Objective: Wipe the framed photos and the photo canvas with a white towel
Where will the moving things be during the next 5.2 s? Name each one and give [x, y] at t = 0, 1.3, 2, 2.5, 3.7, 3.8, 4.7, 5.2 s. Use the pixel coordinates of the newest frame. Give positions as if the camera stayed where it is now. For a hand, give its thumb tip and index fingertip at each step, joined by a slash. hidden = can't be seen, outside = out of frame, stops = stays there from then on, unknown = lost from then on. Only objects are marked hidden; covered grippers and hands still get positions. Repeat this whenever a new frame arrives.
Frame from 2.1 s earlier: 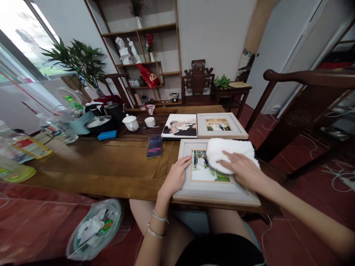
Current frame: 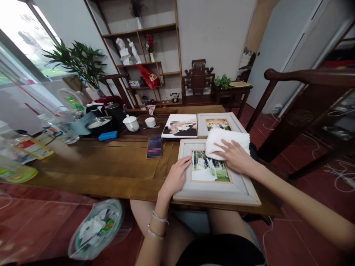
white towel: [227, 144] [230, 188] [223, 150] [222, 175] [217, 121] [217, 114] [232, 144] [262, 127]
right hand: [230, 158]/[213, 153] [243, 209]/[211, 201] [225, 165]/[206, 159] [226, 195]/[203, 183] unknown

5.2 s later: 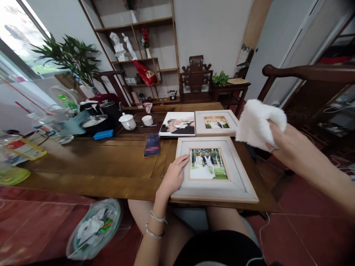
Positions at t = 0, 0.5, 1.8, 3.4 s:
white towel: [260, 124] [233, 139] [220, 185] [246, 174]
framed green garden wedding photo: [208, 163] [208, 163] [208, 163] [215, 121]
left hand: [181, 168]/[193, 158] [181, 169]/[193, 158] [175, 160]/[171, 148] [184, 119]/[190, 121]
right hand: [269, 145]/[255, 128] [240, 151]/[224, 140] [240, 206]/[213, 212] [256, 131]/[246, 125]

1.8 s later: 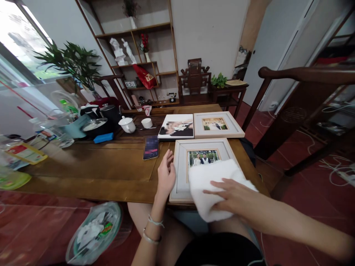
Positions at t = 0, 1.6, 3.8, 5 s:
white towel: [219, 187] [242, 176] stops
framed green garden wedding photo: [206, 166] [212, 124] [233, 118] [214, 123]
framed golden-toned wedding photo: [214, 124] hidden [176, 172] hidden
left hand: [173, 162]/[170, 150] [181, 122]/[187, 123] [142, 199]/[138, 193] unknown
right hand: [238, 207]/[211, 214] [251, 133]/[243, 127] [258, 126]/[260, 124] [233, 130]/[233, 127]

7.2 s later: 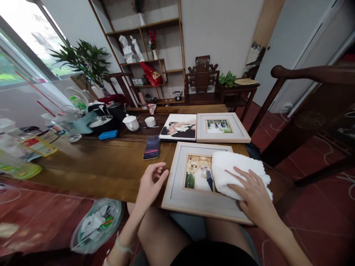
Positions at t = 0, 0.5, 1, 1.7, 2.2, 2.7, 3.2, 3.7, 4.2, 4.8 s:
white towel: [239, 174] [239, 173] [239, 174] [239, 173] [239, 173] [239, 173] [233, 157] [228, 191] [224, 185] [225, 148]
left hand: [169, 172]/[167, 168] [168, 166]/[169, 159] [169, 167]/[171, 159] [184, 167]/[181, 159] [181, 167]/[186, 159] [185, 169]/[191, 160] [184, 166]/[189, 158] stops
right hand: [245, 196]/[226, 188] [245, 196]/[227, 189] [245, 197]/[227, 188] [246, 197]/[228, 188] [246, 196]/[228, 188] [247, 196]/[229, 188] [237, 172]/[220, 163] [231, 214]/[215, 206] [225, 208]/[207, 198] [228, 164]/[212, 157]

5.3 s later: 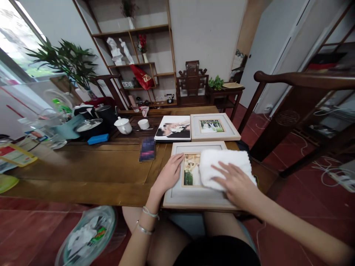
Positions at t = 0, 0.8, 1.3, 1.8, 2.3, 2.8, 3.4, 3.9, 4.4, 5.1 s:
white towel: [226, 168] [227, 152] [218, 198] [225, 153] [203, 188] [197, 195] [224, 123] [198, 144] [225, 175] [224, 168]
right hand: [231, 188]/[210, 179] [229, 169]/[212, 161] [227, 225]/[203, 215] [226, 168]/[210, 161] [195, 217]/[185, 207] [183, 221]/[180, 212] [228, 143]/[213, 137] [201, 155]/[190, 153] [229, 193]/[207, 184] [222, 186]/[207, 178]

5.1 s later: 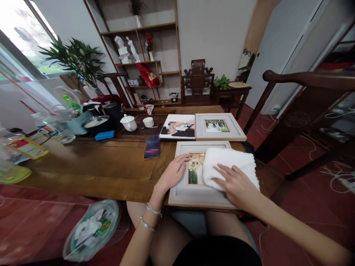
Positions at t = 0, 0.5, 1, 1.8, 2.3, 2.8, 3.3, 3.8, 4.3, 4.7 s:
white towel: [229, 168] [229, 174] [230, 151] [229, 142] [224, 188] [229, 162] [243, 125] [224, 158] [198, 142] [208, 144]
right hand: [227, 186]/[212, 178] [221, 192]/[211, 184] [229, 166]/[215, 159] [234, 157]/[216, 150] [238, 209]/[212, 203] [229, 182]/[211, 174] [250, 149]/[233, 136] [227, 173]/[207, 164] [202, 154]/[188, 146] [210, 154]/[195, 149]

